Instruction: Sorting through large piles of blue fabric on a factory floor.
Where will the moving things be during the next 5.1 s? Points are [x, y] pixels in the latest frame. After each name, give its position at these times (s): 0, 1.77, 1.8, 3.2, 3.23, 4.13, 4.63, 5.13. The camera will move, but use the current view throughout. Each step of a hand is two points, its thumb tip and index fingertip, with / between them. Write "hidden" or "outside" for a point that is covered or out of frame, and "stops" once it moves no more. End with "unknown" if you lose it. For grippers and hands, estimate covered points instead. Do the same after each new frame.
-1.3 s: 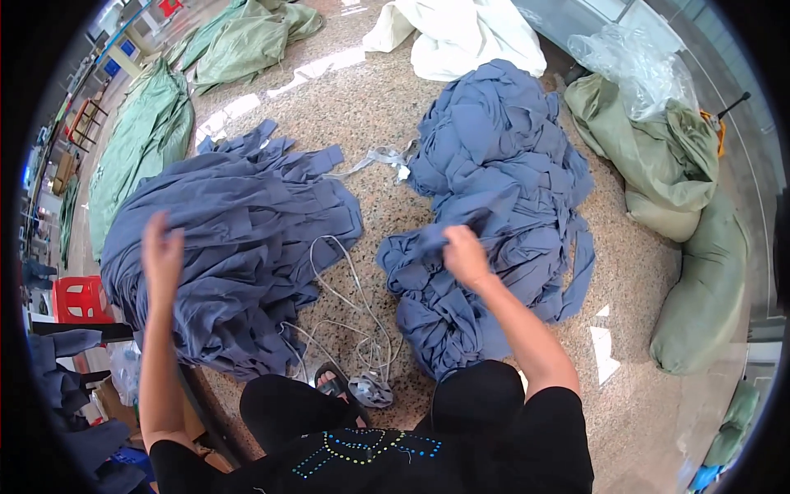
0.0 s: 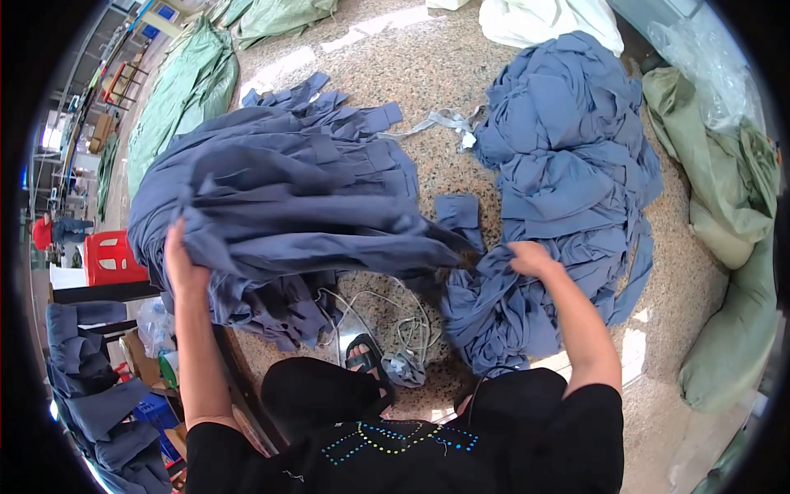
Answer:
blue garment bunch: [302, 222] [398, 263] [401, 264] [392, 206] [396, 203] [366, 205] [353, 204] [349, 200]
blue garment: [488, 303] [496, 281] [500, 283] [464, 302] [463, 301] [567, 284] [476, 312] [472, 305]
left hand: [188, 221]/[194, 212] [363, 320]/[364, 322] [365, 323]/[365, 323] [448, 281]/[460, 260] [459, 272]/[467, 249] [267, 161]/[276, 164] [252, 158]/[264, 158] [260, 164]/[271, 166]
right hand: [514, 265]/[511, 253] [623, 314]/[620, 307] [619, 317]/[617, 311] [465, 254]/[461, 251] [450, 245]/[446, 243] [660, 202]/[657, 199] [469, 347]/[477, 351] [461, 351]/[471, 351]

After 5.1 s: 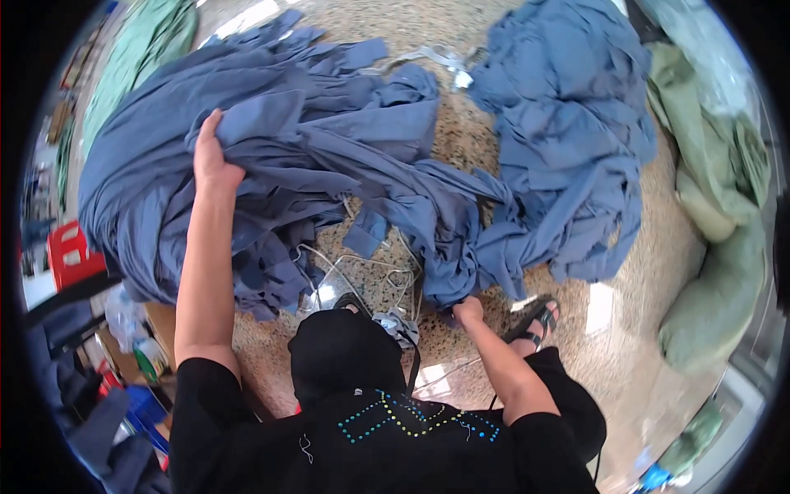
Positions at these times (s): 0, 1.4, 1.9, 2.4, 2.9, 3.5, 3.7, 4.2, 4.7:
blue garment bunch: [327, 142] [322, 151] [349, 150] [376, 169] [372, 150] [298, 111] [334, 125] [355, 149] [360, 153]
blue garment: [459, 253] [562, 174] [521, 205] [515, 237] [526, 228] [461, 208] [443, 202] hidden hidden
blue garment: hidden hidden hidden hidden hidden [557, 156] [532, 163] [478, 221] [486, 212]
left hand: [219, 109]/[231, 110] [267, 138]/[274, 137] [331, 156]/[327, 148] [373, 265]/[374, 263] [406, 251]/[417, 210] [214, 181]/[205, 157] [310, 212]/[318, 198] [357, 240]/[367, 223] [387, 266]/[414, 241]
right hand: [451, 303]/[461, 302] [712, 187]/[704, 160] [507, 212]/[505, 190] [472, 281]/[470, 278] [416, 234]/[408, 224] [567, 155]/[565, 140] [504, 196]/[503, 188] [473, 229]/[471, 211] [423, 295]/[413, 291]

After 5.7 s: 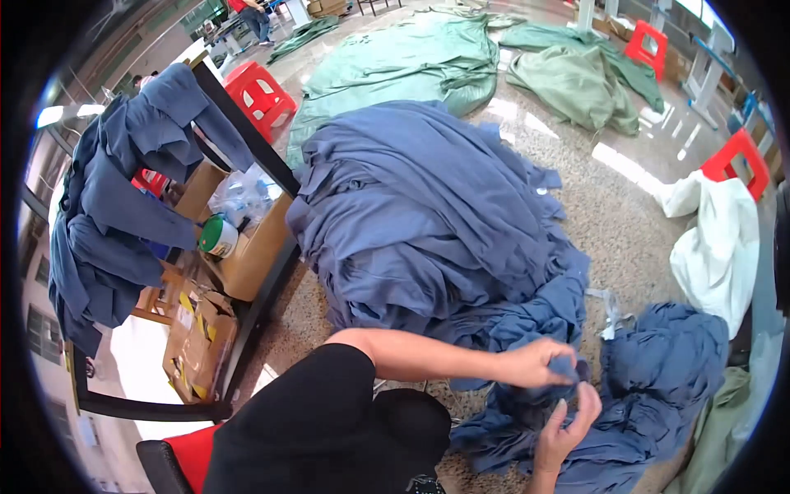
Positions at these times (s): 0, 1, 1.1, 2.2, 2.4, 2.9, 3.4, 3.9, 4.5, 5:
blue garment bunch: [531, 333] [394, 204] [432, 232] hidden hidden hidden hidden hidden hidden hidden
blue garment bunch: hidden [590, 427] [590, 427] [549, 383] [542, 373] [549, 367] [531, 271] [593, 348] [561, 337] [570, 345]
blue garment: hidden hidden hidden hidden hidden hidden [555, 431] [550, 398] [563, 383] [557, 390]
left hand: [566, 384]/[569, 370] [243, 116]/[245, 117] [290, 161]/[287, 165] [510, 330]/[514, 332] [502, 323]/[507, 324] [483, 306]/[480, 293] [367, 114]/[376, 113] [520, 335]/[521, 325] [491, 339]/[489, 335] [495, 350]/[505, 341]
right hand: [563, 405]/[585, 385] [622, 423]/[631, 418] [604, 450]/[616, 441] [556, 413]/[552, 422] [534, 408]/[525, 417] [540, 381]/[537, 387] [603, 440]/[616, 426] [446, 379]/[448, 369] [587, 386]/[610, 385] [506, 349]/[508, 344]

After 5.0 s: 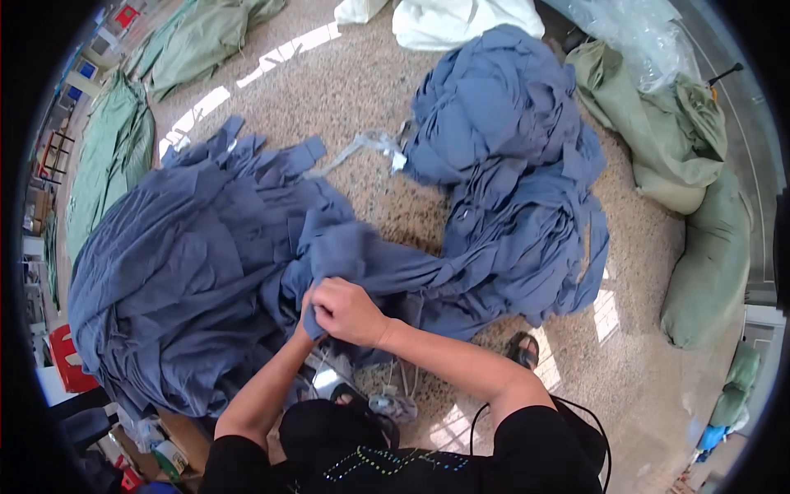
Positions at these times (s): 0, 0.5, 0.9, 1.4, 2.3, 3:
blue garment bunch: [333, 259] [268, 266] [278, 249] [335, 251] [295, 216] [288, 279]
blue garment: [413, 272] [398, 245] [384, 210] hidden hidden hidden
left hand: [334, 302]/[334, 286] [212, 240]/[217, 233] [230, 213]/[235, 211] [309, 315]/[305, 294] [119, 299]/[91, 275] [155, 280]/[143, 279]
right hand: [319, 308]/[316, 302] [520, 236]/[515, 227] [486, 145]/[491, 133] [457, 236]/[458, 238] [523, 110]/[549, 76] [527, 202]/[499, 176]

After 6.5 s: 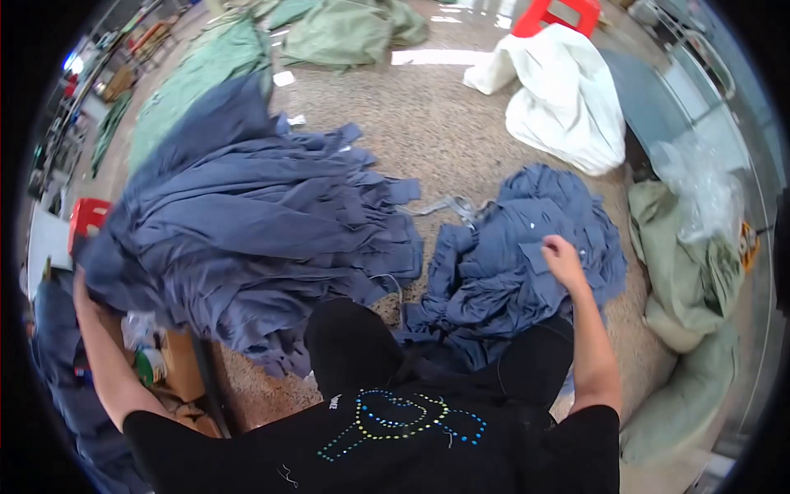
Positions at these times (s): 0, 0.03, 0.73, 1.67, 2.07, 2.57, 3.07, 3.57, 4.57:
blue garment bunch: [525, 253] [519, 254] [606, 222] [505, 258] [515, 289] [278, 295] [492, 305] [242, 301] [445, 310]
blue garment: hidden hidden hidden hidden hidden hidden hidden [527, 244] [636, 255]
left hand: [93, 250]/[107, 256] [98, 278]/[113, 287] [518, 296]/[529, 252] [483, 194]/[500, 207] [445, 285]/[443, 252] [104, 255]/[115, 245] [424, 348]/[429, 330] [108, 357]/[97, 335] [439, 270]/[437, 263]
right hand: [542, 249]/[545, 236] [533, 251]/[537, 236] [698, 186]/[697, 155] [478, 311]/[483, 298] [467, 346]/[477, 331] [528, 302]/[535, 299] [467, 377]/[469, 364] [515, 251]/[515, 241] [741, 246]/[737, 236]

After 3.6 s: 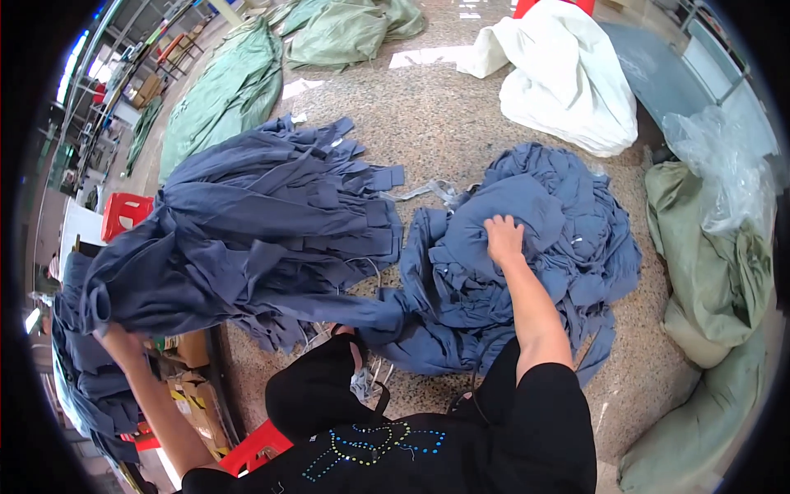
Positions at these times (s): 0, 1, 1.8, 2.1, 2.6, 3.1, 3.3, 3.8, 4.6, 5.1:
blue garment bunch: [204, 272] [355, 282] [380, 303] [377, 293] [382, 298] [263, 252] [237, 267] [345, 295] [365, 298] [360, 308]
blue garment: [500, 222] [627, 230] [540, 229] [560, 231] [525, 254] hidden hidden hidden hidden hidden
blue garment: hidden hidden hidden hidden hidden hidden [498, 269] [448, 235] [589, 246] [554, 252]
left hand: [97, 303]/[92, 289] [344, 239]/[347, 233] [419, 322]/[425, 298] [412, 317]/[419, 294] [422, 351]/[436, 285] [77, 308]/[68, 287] [146, 272]/[134, 249] [365, 325]/[371, 274] [374, 304]/[374, 260] [376, 330]/[378, 283]
right hand: [486, 230]/[485, 219] [763, 213]/[757, 201] [573, 202]/[575, 194] [560, 263]/[573, 247] [491, 279]/[493, 275] [518, 209]/[517, 204] [494, 279]/[487, 265] [495, 154]/[491, 153] [607, 246]/[613, 226] [538, 272]/[553, 267]

